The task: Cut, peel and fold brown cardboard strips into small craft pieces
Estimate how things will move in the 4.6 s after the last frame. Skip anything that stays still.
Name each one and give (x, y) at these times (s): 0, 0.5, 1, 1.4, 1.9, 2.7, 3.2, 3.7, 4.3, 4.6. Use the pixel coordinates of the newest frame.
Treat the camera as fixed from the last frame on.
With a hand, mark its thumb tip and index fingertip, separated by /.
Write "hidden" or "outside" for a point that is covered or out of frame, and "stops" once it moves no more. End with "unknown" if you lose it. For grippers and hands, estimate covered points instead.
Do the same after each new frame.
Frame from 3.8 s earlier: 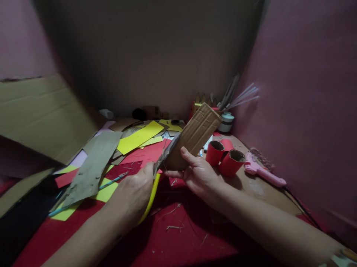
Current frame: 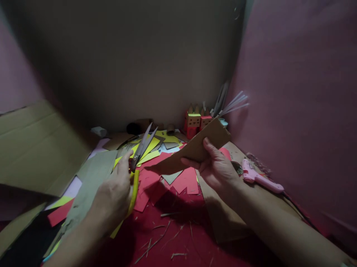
scissors with red and yellow handles: (134, 166) (161, 184) (161, 185) (160, 187) (159, 190) (157, 188) (154, 190) (158, 188) (142, 172) (132, 161)
brown cardboard strip: (192, 151) (197, 151) (195, 154) (194, 155) (193, 158) (190, 161) (190, 165) (190, 167) (189, 164) (173, 173)
left hand: (135, 174)/(133, 153) (155, 191)/(154, 164) (154, 202)/(153, 168) (155, 199)/(156, 173) (146, 228)/(151, 174) (137, 226)/(147, 175) (137, 216)/(150, 174) (139, 220)/(150, 173) unknown
right hand: (204, 139)/(203, 137) (199, 146)/(193, 144) (197, 151)/(190, 148) (196, 151)/(191, 145) (192, 155)/(187, 147) (188, 161)/(182, 151) (191, 161)/(183, 153) (203, 152)/(194, 148) (201, 151)/(194, 148) (204, 143)/(201, 141)

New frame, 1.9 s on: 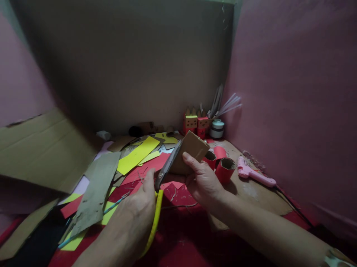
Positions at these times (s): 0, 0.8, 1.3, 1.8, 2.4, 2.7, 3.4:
scissors with red and yellow handles: (158, 185) (156, 183) (153, 184) (157, 183) (142, 168) (133, 159) (146, 165)
brown cardboard strip: (187, 154) (184, 157) (183, 159) (183, 161) (183, 159) (169, 168) (177, 157)
left hand: (147, 217)/(151, 170) (138, 215)/(147, 171) (138, 207)/(150, 171) (140, 209)/(150, 169) unknown
right hand: (185, 151)/(182, 145) (182, 156)/(177, 148) (183, 156)/(177, 150) (194, 147)/(187, 145) (193, 147)/(188, 145) (197, 140)/(195, 139) (202, 138)/(199, 137)

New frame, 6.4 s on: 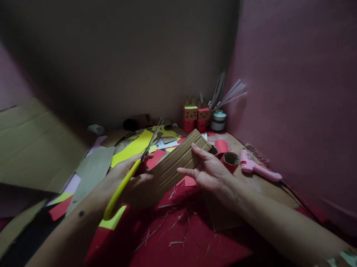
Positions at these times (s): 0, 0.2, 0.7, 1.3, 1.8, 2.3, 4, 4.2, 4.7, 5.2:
scissors with red and yellow handles: hidden (139, 159) (135, 163) (120, 155) (138, 167) (133, 170) stops
brown cardboard strip: (170, 168) (168, 169) (167, 171) (180, 150) (180, 161) (160, 160) (170, 156) (175, 156) stops
right hand: (191, 146)/(191, 145) (192, 145)/(191, 144) (194, 145)/(190, 144) (196, 143)/(193, 141) (183, 171)/(176, 159) (182, 166)/(176, 152) (176, 175)/(174, 169) (178, 172)/(176, 156) (183, 171)/(175, 156) (182, 175)/(177, 164)

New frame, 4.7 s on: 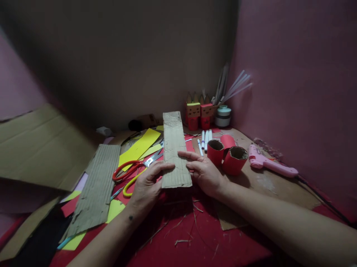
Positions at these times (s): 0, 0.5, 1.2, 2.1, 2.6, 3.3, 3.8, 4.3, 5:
brown cardboard strip: (175, 150) (177, 149) (176, 149) (175, 155) (174, 153) (173, 154) (168, 143) (167, 140) (173, 140)
left hand: (174, 178)/(175, 168) (174, 176)/(174, 168) (174, 181)/(170, 166) (175, 181)/(170, 168) (171, 171)/(171, 167) (174, 166)/(177, 161) (174, 160)/(178, 159) (176, 163)/(173, 160) (178, 168)/(165, 165)
right hand: (187, 167)/(178, 153) (186, 171)/(181, 159) (177, 174)/(176, 163) (178, 177)/(179, 167) (179, 169)/(179, 165) (179, 167)/(182, 163) (178, 160)/(180, 161) (177, 162)/(184, 148) (176, 162)/(175, 163)

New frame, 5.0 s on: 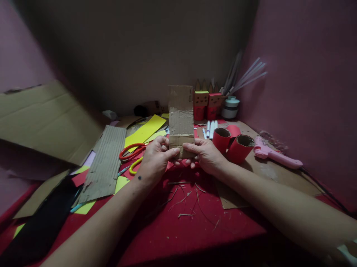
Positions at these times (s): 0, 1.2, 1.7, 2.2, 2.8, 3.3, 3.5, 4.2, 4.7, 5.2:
brown cardboard strip: (181, 122) (175, 123) (183, 126) (177, 120) (189, 130) (188, 133) (192, 132) (184, 131) (186, 132) (175, 121)
left hand: (185, 150)/(171, 146) (186, 153)/(185, 165) (184, 152)/(181, 165) (185, 158)/(180, 165) (190, 165)/(185, 172) (194, 171)/(188, 178) (195, 170)/(189, 183) (188, 158)/(186, 160) (187, 163)/(182, 172) (183, 156)/(181, 166)
right hand: (182, 144)/(181, 146) (183, 146)/(186, 162) (181, 148)/(185, 162) (182, 156)/(187, 167) (189, 142)/(185, 148) (183, 156)/(180, 155) (184, 154)/(182, 155) (186, 147)/(180, 152) (187, 146)/(183, 153) (182, 154)/(188, 166)

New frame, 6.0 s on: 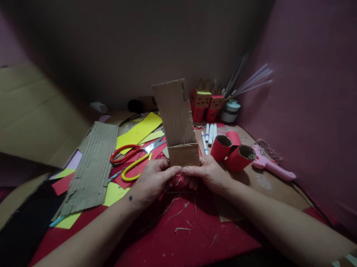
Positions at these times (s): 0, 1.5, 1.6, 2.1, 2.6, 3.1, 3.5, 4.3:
brown cardboard strip: (178, 125) (177, 148) (177, 148) (173, 145) (176, 144) (178, 147) stops
left hand: (184, 167)/(180, 173) (181, 164)/(184, 159) (182, 164)/(185, 157) (181, 159)/(181, 155) (180, 159)/(181, 156) (181, 160)/(183, 157) (181, 164)/(184, 162) (180, 163)/(184, 157)
right hand: (182, 169)/(184, 177) (187, 161)/(187, 165) (187, 163)/(184, 165) (187, 159)/(193, 159) (188, 160)/(192, 158) (187, 161)/(192, 161) (188, 162)/(194, 161) (184, 165)/(185, 164)

